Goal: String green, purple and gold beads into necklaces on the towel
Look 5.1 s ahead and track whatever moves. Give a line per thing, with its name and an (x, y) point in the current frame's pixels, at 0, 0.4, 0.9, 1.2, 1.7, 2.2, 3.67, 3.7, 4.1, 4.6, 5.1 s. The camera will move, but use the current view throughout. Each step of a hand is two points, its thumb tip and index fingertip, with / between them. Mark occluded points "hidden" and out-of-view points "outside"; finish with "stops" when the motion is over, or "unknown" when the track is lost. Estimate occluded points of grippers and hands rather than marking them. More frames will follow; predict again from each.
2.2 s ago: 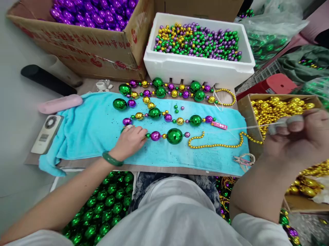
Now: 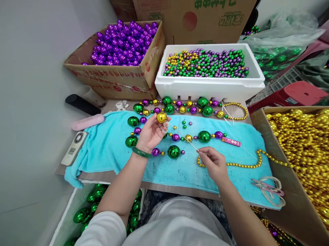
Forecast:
long threaded beading needle: (187, 140) (188, 140) (189, 138) (192, 128) (201, 126) (192, 133) (193, 132) (193, 132) (192, 130) (185, 134) (184, 139)
medium gold bead: (161, 118) (163, 117) (171, 121) (199, 139) (207, 139) (201, 144) (201, 141) (202, 141) (201, 141) (195, 144) (194, 148)
small green bead: (184, 127) (184, 127) (184, 127) (183, 125) (181, 120) (179, 115) (196, 134) (197, 134) (194, 133) (189, 138) (187, 142)
medium purple bead: (143, 120) (143, 120) (143, 120) (143, 120) (143, 120) (143, 120) (143, 120) (143, 120) (145, 120) (162, 118) (163, 120)
left hand: (158, 113)/(165, 116) (159, 113)/(167, 116) (168, 117)/(173, 118) (190, 132)/(191, 128) (187, 124)/(189, 124) (178, 114)/(180, 112) (169, 121)/(168, 117) (163, 120)/(163, 117) (145, 124)/(146, 120) (166, 124)/(163, 113) (161, 119)/(165, 116)
right hand: (199, 152)/(197, 154) (200, 152)/(198, 154) (200, 151)/(199, 153) (202, 145)/(201, 147) (212, 147)/(211, 148) (207, 151)/(205, 153) (205, 148)/(205, 150) (205, 147)/(205, 149) (205, 147)/(204, 149) (200, 150)/(200, 153) (200, 154)/(199, 156)

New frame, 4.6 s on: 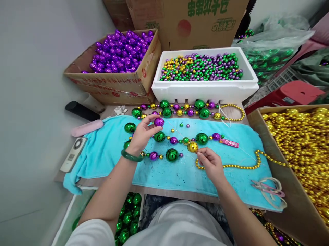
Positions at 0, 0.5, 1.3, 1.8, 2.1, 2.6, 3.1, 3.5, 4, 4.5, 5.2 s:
long threaded beading needle: (182, 137) (181, 142) (181, 142) (184, 137) (186, 139) (198, 128) (205, 126) (196, 130) (182, 137) (179, 138) (185, 133)
medium gold bead: (192, 147) (191, 151) (192, 150) (193, 145) (195, 148) (207, 144) (213, 142) (207, 145) (194, 149) (190, 149) (164, 158)
small green bead: (186, 141) (184, 145) (184, 143) (188, 140) (190, 142) (204, 137) (210, 135) (202, 139) (188, 143) (184, 143) hidden
medium purple bead: (159, 122) (160, 124) (164, 126) (183, 134) (187, 135) (200, 129) (207, 127) (198, 131) (181, 137) (177, 137) (188, 155)
small gold bead: (173, 131) (173, 131) (173, 131) (173, 131) (173, 131) (173, 131) (173, 131) (178, 125) (169, 123) (168, 128) (192, 154)
left hand: (162, 127)/(159, 117) (157, 123)/(161, 120) (164, 126)/(163, 122) (180, 130)/(179, 129) (185, 131)/(183, 132) (176, 123)/(178, 123) (177, 124)/(178, 126) (179, 128)/(178, 127) (167, 122)/(167, 120) (171, 129)/(165, 120) (184, 121)/(183, 123)
right hand: (197, 153)/(198, 155) (197, 156)/(196, 159) (196, 155)/(196, 158) (197, 151)/(198, 153) (199, 154)/(199, 155) (212, 149)/(212, 152) (216, 148)/(216, 150) (212, 150)/(211, 152) (199, 155)/(199, 156) (194, 154)/(196, 156) (200, 150)/(199, 147)

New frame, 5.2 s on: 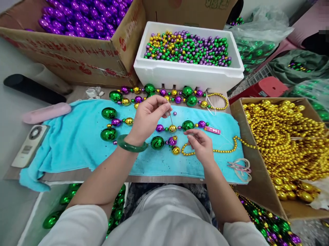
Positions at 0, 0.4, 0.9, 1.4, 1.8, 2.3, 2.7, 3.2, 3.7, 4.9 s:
long threaded beading needle: (171, 118) (178, 113) (223, 121) (257, 121) (291, 125) (237, 124) (188, 138) (163, 131) (166, 132) (176, 132)
medium purple bead: (172, 141) (172, 141) (181, 138) (178, 142) (173, 141) (164, 145) stops
small gold bead: (175, 138) (175, 138) (185, 138) (184, 140) (181, 139) (172, 144) stops
large green bead: (109, 113) (109, 113) (109, 113) (109, 113) (109, 113) (110, 112) (119, 109) (148, 115) (146, 115) (162, 119)
left hand: (170, 105)/(169, 107) (170, 97)/(174, 96) (188, 144)/(186, 144) (184, 151)/(177, 144) (163, 145)/(163, 144) (121, 111)/(113, 107) (124, 105)/(122, 101) (143, 104)/(146, 108) (145, 108)/(142, 103) (170, 119)/(153, 103)
right hand: (186, 136)/(184, 133) (184, 131)/(184, 132) (228, 120)/(228, 119) (267, 116)/(268, 119) (318, 123)/(317, 126) (238, 122)/(241, 121) (190, 138)/(189, 139) (181, 148)/(178, 148) (181, 147)/(178, 147) (186, 143)/(185, 145)

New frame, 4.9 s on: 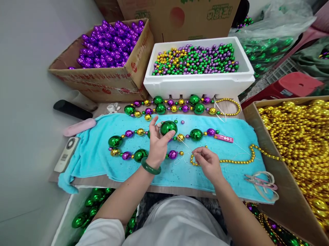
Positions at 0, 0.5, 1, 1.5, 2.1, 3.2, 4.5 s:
long threaded beading needle: (182, 141) (194, 123) (193, 126) (189, 128) (186, 129) (176, 134) (183, 133)
large green bead: (169, 129) (199, 136) (200, 139) (196, 140) (192, 140) (185, 145) (190, 142)
small purple bead: (182, 122) (182, 122) (184, 110) (178, 112) (179, 118) (177, 135) (183, 133)
medium gold bead: (148, 118) (148, 118) (148, 118) (148, 118) (148, 118) (163, 118) (178, 126)
left hand: (174, 131)/(159, 116) (181, 121)/(184, 121) (185, 109)/(187, 109) (178, 109)/(178, 110) (182, 119)/(178, 111) (163, 115)/(162, 113) (181, 125)/(174, 111)
right hand: (194, 153)/(193, 155) (204, 146)/(204, 149) (207, 147)/(206, 151) (204, 149)/(203, 152) (199, 148)/(199, 151) (192, 152)/(193, 155) (195, 148)/(196, 150)

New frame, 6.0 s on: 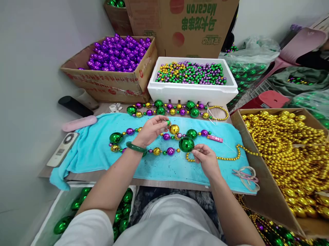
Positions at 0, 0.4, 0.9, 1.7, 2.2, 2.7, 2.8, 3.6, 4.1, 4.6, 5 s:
long threaded beading needle: (178, 134) (178, 135) (185, 127) (265, 118) (279, 133) (288, 143) (284, 142) (294, 115) (255, 143) (262, 145) (250, 142)
medium gold bead: (157, 152) (157, 152) (157, 152) (156, 152) (138, 145) (134, 147) hidden hidden hidden hidden hidden
medium purple bead: (171, 152) (171, 152) (171, 152) (170, 151) (149, 143) (146, 149) (144, 152) (126, 165) stops
large green bead: (187, 144) (182, 149) (182, 160) (183, 155) (163, 140) (160, 151) (158, 155) (136, 160) stops
medium gold bead: (174, 129) (179, 136) (182, 150) (198, 152) (182, 137) (176, 154) (175, 155) hidden hidden (147, 151) (147, 151)
small green bead: (168, 123) (177, 129) (187, 137) (203, 150) (193, 152) (183, 154) (182, 156) hidden hidden hidden (155, 150)
left hand: (168, 123)/(168, 118) (175, 121)/(174, 123) (185, 107)/(187, 109) (148, 156)/(148, 146) (130, 150)/(133, 143) (127, 152)/(131, 140) (143, 151)/(144, 141) (161, 155)/(161, 155) (161, 153)/(162, 154) (180, 151)/(182, 145) (191, 156)/(191, 157)
right hand: (192, 150)/(194, 150) (188, 153)/(189, 151) (186, 142)/(186, 143) (279, 109)/(281, 113) unknown

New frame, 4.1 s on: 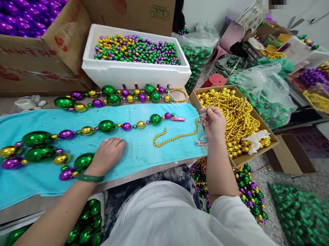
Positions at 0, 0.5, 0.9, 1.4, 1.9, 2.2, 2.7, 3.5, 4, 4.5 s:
long threaded beading needle: (205, 113) (208, 113) (201, 114) (195, 122) hidden hidden hidden hidden hidden hidden
strand of tiny gold beads: (181, 136) (181, 136) (181, 136) (181, 136) (181, 136) (181, 136) (176, 138) (179, 138) (189, 137) (189, 136)
left hand: (124, 147)/(127, 147) (144, 138)/(146, 131) (155, 140)/(156, 141) (98, 143)/(97, 145) (110, 138)/(108, 128) (150, 143)/(153, 141) (160, 137)/(162, 136) (161, 128)/(162, 128) (163, 133)/(162, 135) (168, 137)/(166, 138)
right hand: (207, 108)/(209, 111) (215, 105)/(215, 106) (215, 101)/(216, 104) (200, 118)/(197, 119) (184, 121)/(182, 121) (165, 126)/(167, 127) (167, 128)/(165, 129) (160, 124)/(160, 125) (202, 133)/(201, 134) (205, 145)/(202, 142)

